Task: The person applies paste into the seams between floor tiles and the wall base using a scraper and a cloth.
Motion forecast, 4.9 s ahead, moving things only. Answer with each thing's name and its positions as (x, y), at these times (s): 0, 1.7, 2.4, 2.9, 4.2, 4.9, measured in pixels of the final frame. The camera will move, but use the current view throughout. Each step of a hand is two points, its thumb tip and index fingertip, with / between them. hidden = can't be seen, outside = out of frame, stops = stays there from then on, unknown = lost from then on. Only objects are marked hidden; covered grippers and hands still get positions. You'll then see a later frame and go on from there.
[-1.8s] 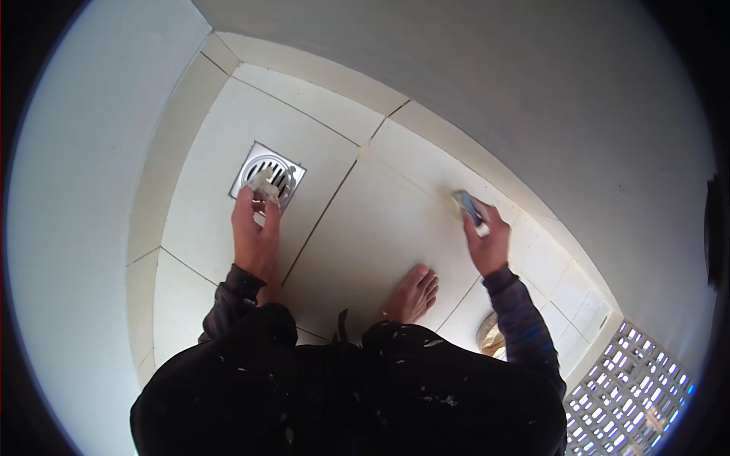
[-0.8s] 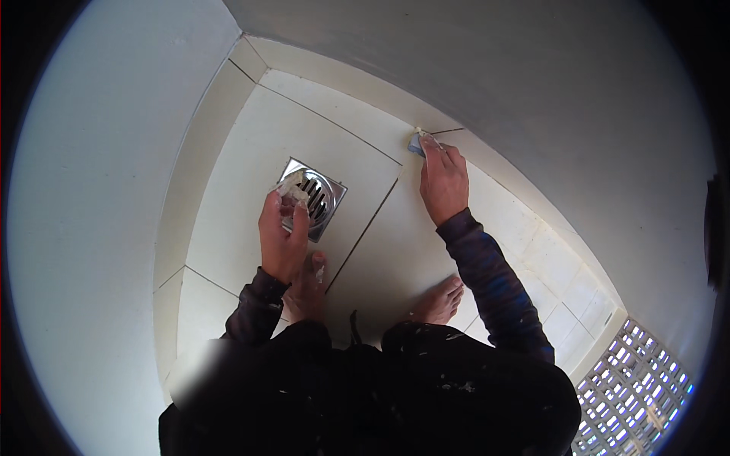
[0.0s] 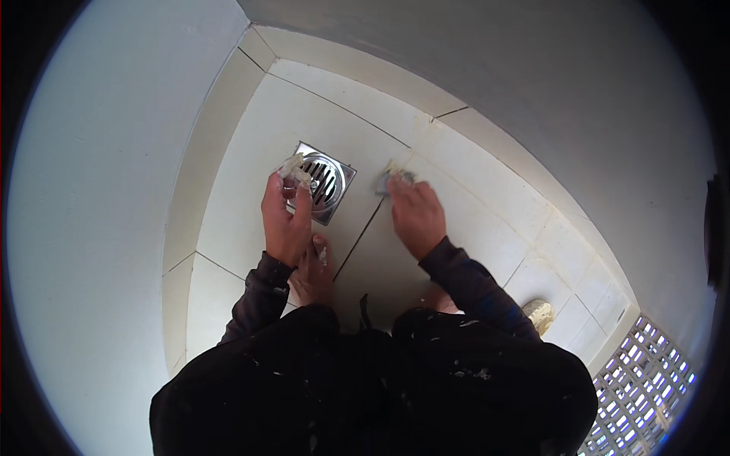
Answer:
small blue-grey paste scraper: (395, 180) (398, 200) (421, 157) (385, 131) (379, 205) (396, 216)
left hand: (302, 187)/(299, 173) (279, 190)/(249, 177) (271, 184)/(251, 178) (265, 190)/(250, 181) (260, 186)/(247, 179) (360, 237)/(360, 216)
right hand: (398, 203)/(393, 184) (411, 204)/(404, 193) (431, 170)/(427, 150) (405, 146)/(390, 137) (388, 221)/(380, 197) (408, 226)/(401, 216)

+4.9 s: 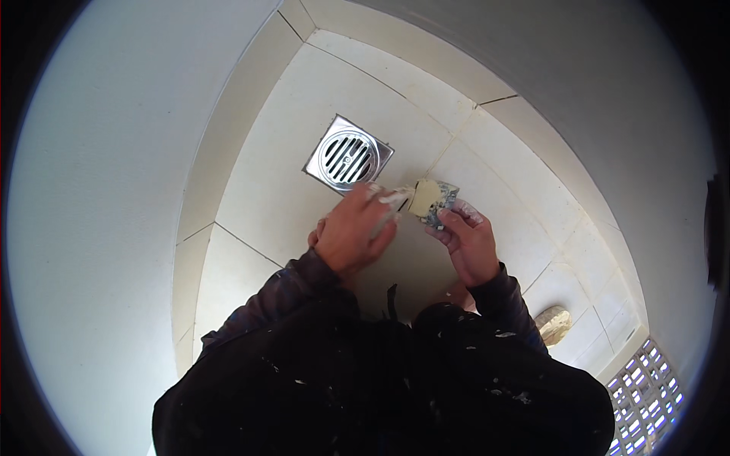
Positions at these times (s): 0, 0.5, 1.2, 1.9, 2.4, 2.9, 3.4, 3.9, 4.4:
small blue-grey paste scraper: (433, 202) (423, 215) (441, 201) (443, 200) (437, 192) (428, 183) (421, 184) (420, 185) (438, 196)
left hand: (395, 219)/(397, 197) (406, 229)/(404, 214) (381, 177)/(385, 158) (367, 200)/(376, 181) (352, 214)/(362, 194) (325, 237)/(331, 216) (287, 197)/(288, 178) (280, 192)/(282, 173) (319, 200)/(325, 178)
right hand: (445, 213)/(438, 202) (430, 223)/(421, 212) (449, 211)/(445, 203) (452, 211)/(448, 201) (446, 202)/(441, 193) (438, 194)/(433, 185) (424, 195)/(424, 194) (424, 198)/(421, 192) (445, 205)/(442, 193)

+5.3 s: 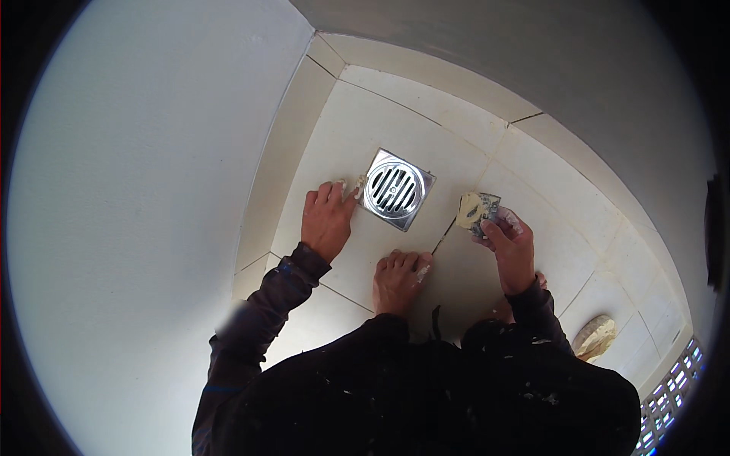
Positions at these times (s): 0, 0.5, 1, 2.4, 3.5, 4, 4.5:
left hand: (344, 208)/(353, 191) (350, 203)/(358, 179) (343, 199)/(355, 183) (411, 199)/(413, 182) (432, 224)/(435, 207) (414, 203)/(413, 186) (398, 191)/(395, 176)

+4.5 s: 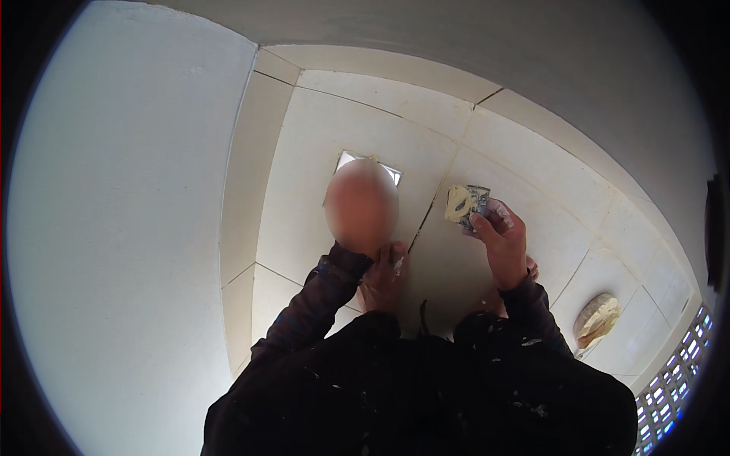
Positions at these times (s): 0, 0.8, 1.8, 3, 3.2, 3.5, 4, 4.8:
left hand: (378, 195)/(373, 180) (361, 191)/(358, 173) (383, 194)/(380, 175) (378, 201)/(389, 176) (377, 219)/(386, 195) (366, 244)/(378, 221) (343, 254)/(355, 231) (360, 252)/(359, 232)

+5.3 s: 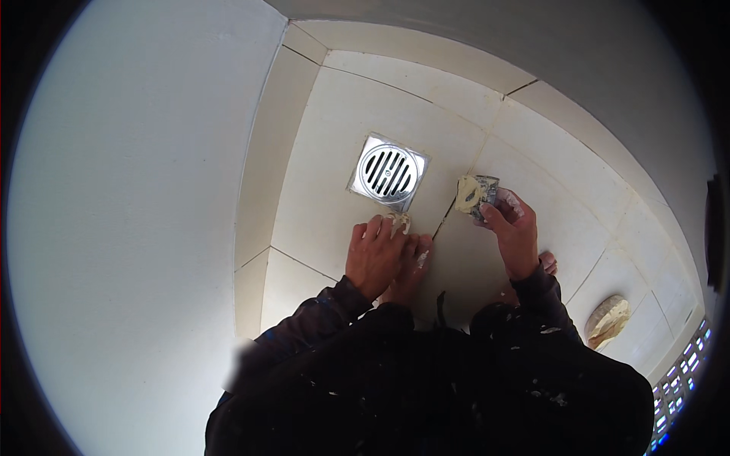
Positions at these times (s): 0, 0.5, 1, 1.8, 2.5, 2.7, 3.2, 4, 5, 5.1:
small blue-grey paste scraper: (477, 196) (477, 195) (479, 195) (481, 195) (484, 195) (474, 199) (471, 218) (516, 194) (545, 294) (542, 300)
left hand: (403, 246)/(406, 231) (343, 210)/(348, 183) (336, 217)/(342, 194) (330, 217)/(340, 196) (332, 183)/(345, 162) (340, 206)/(354, 178) (426, 239)/(438, 216) (490, 198)/(499, 173) (504, 175)/(511, 174) (495, 172)/(503, 171)
right hand: (487, 206)/(481, 191) (487, 206)/(482, 190) (489, 206)/(485, 192) (490, 205)/(486, 191) (492, 205)/(488, 194) (483, 210)/(479, 195) (487, 224)/(472, 212) (521, 209)/(520, 190) (544, 308)/(549, 293) (541, 311)/(545, 297)

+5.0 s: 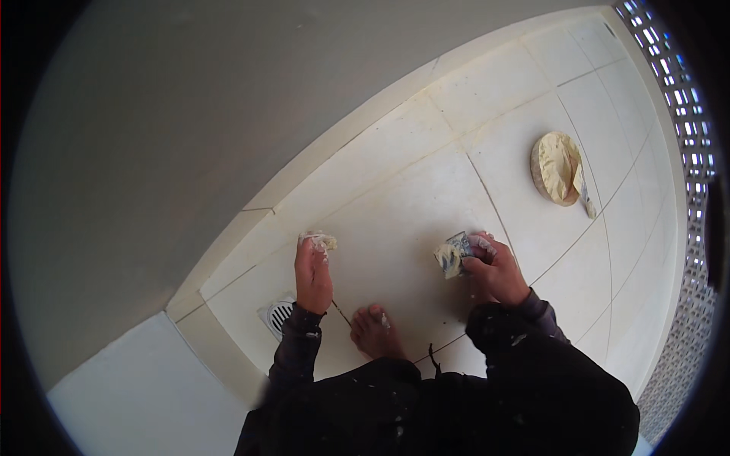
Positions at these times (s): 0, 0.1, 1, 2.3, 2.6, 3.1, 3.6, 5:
small blue-grey paste scraper: (454, 254) (468, 253) (476, 231) stops
left hand: (318, 250)/(325, 239) (314, 254)/(321, 243) (309, 262)/(313, 254) (380, 131)/(391, 113) (333, 163)/(345, 142) (254, 245)/(258, 224) (331, 208)/(335, 182) (247, 276)/(244, 256)
right hand: (468, 260)/(461, 245) (478, 258)/(473, 244) (353, 175)/(357, 141) (520, 244)/(514, 230) (513, 248)/(508, 236) (504, 249)/(495, 237) (499, 254)/(490, 242) (487, 252)/(476, 243)

